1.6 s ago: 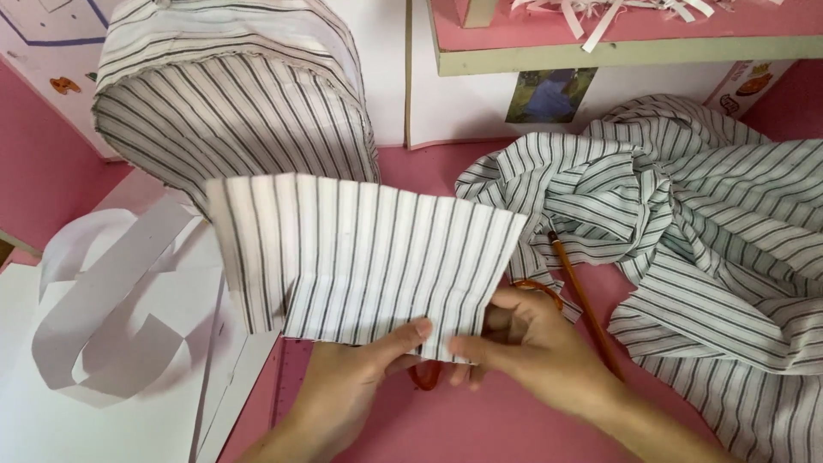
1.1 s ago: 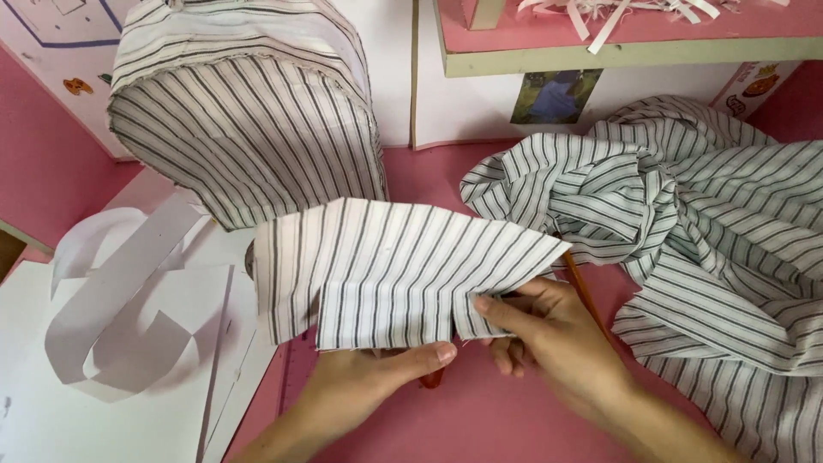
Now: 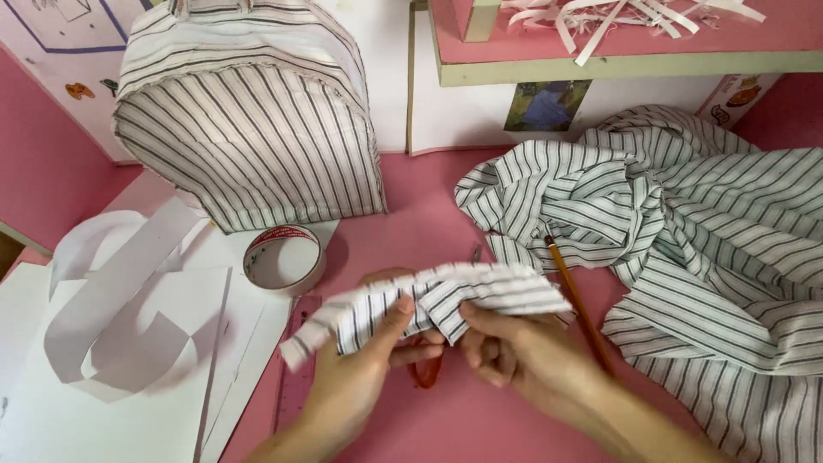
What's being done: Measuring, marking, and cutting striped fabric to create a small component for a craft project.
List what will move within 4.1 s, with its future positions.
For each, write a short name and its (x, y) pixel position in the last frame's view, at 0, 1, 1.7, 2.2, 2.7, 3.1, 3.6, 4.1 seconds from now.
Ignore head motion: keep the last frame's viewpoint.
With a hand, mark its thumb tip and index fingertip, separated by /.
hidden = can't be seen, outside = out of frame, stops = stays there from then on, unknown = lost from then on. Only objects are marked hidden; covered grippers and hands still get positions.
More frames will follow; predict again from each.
small striped fabric pocket piece: (418, 302) (431, 310) (402, 295) (412, 302) (404, 303) (424, 307) (420, 270) (418, 278)
left hand: (408, 298)/(420, 288) (453, 346)/(450, 341) (451, 327)/(452, 351) (444, 335)/(453, 348) (432, 320)/(438, 326) (445, 346)/(439, 345) (427, 326)/(435, 331) (406, 320)/(424, 327)
right hand: (459, 309)/(471, 337) (460, 313)/(479, 367) (464, 323)/(470, 369) (466, 327)/(479, 379) (462, 320)/(476, 353) (461, 318)/(478, 360) (472, 308)/(492, 347) (463, 311)/(491, 358)

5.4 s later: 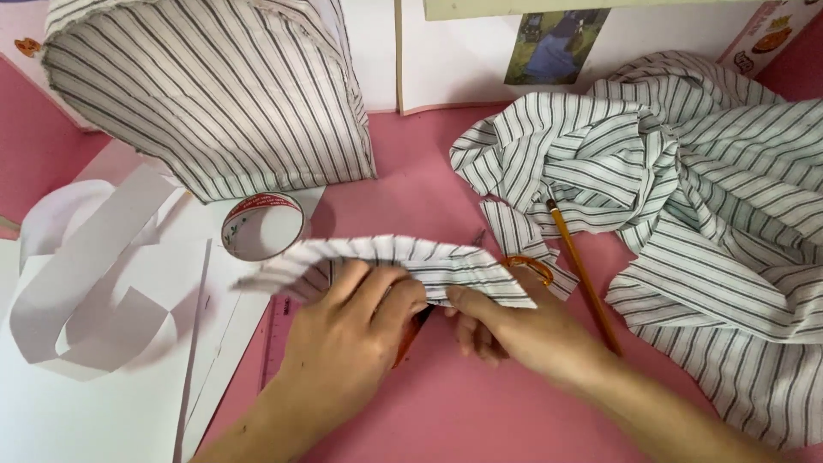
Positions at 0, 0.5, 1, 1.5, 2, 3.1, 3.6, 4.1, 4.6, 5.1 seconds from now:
small striped fabric pocket piece: (401, 262) (399, 260) (391, 252) (400, 270) (355, 254) (372, 244) (366, 253) (369, 246) (381, 240) (409, 214)
left hand: (413, 290)/(412, 297) (425, 300)/(426, 296) (423, 288)/(420, 297) (399, 284)/(419, 292) (420, 304)/(427, 304) (412, 296)/(426, 299) (416, 297)/(431, 306) (416, 297)/(426, 302) (419, 286)/(405, 290) (407, 280)/(392, 230)
right hand: (447, 288)/(452, 318) (450, 294)/(475, 344) (452, 285)/(475, 344) (445, 280)/(445, 315) (438, 281)/(447, 346) (449, 267)/(433, 312) (439, 300)/(434, 270) (473, 292)/(439, 281) (455, 280)/(449, 279) (467, 262)/(459, 250)

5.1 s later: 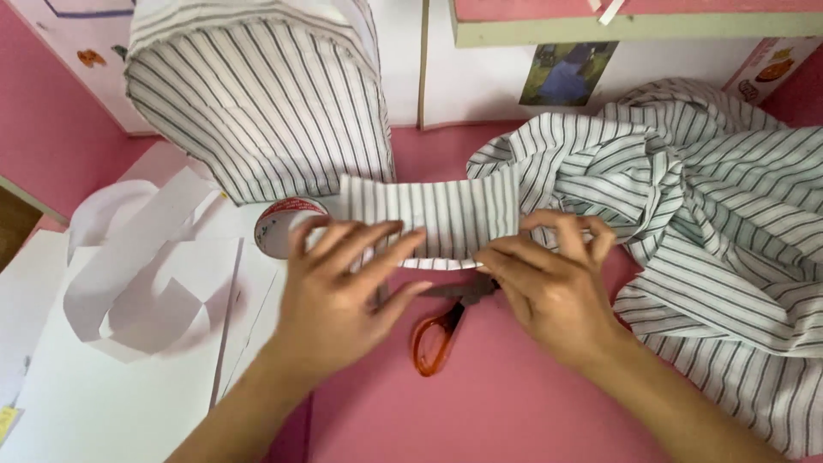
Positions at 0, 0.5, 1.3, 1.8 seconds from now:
left hand: (429, 281)/(419, 234) (396, 267)/(398, 268) (401, 260)/(394, 273) (403, 289)/(399, 271)
right hand: (485, 268)/(477, 256) (501, 255)/(492, 243) (522, 255)/(495, 244) (522, 269)/(494, 248)

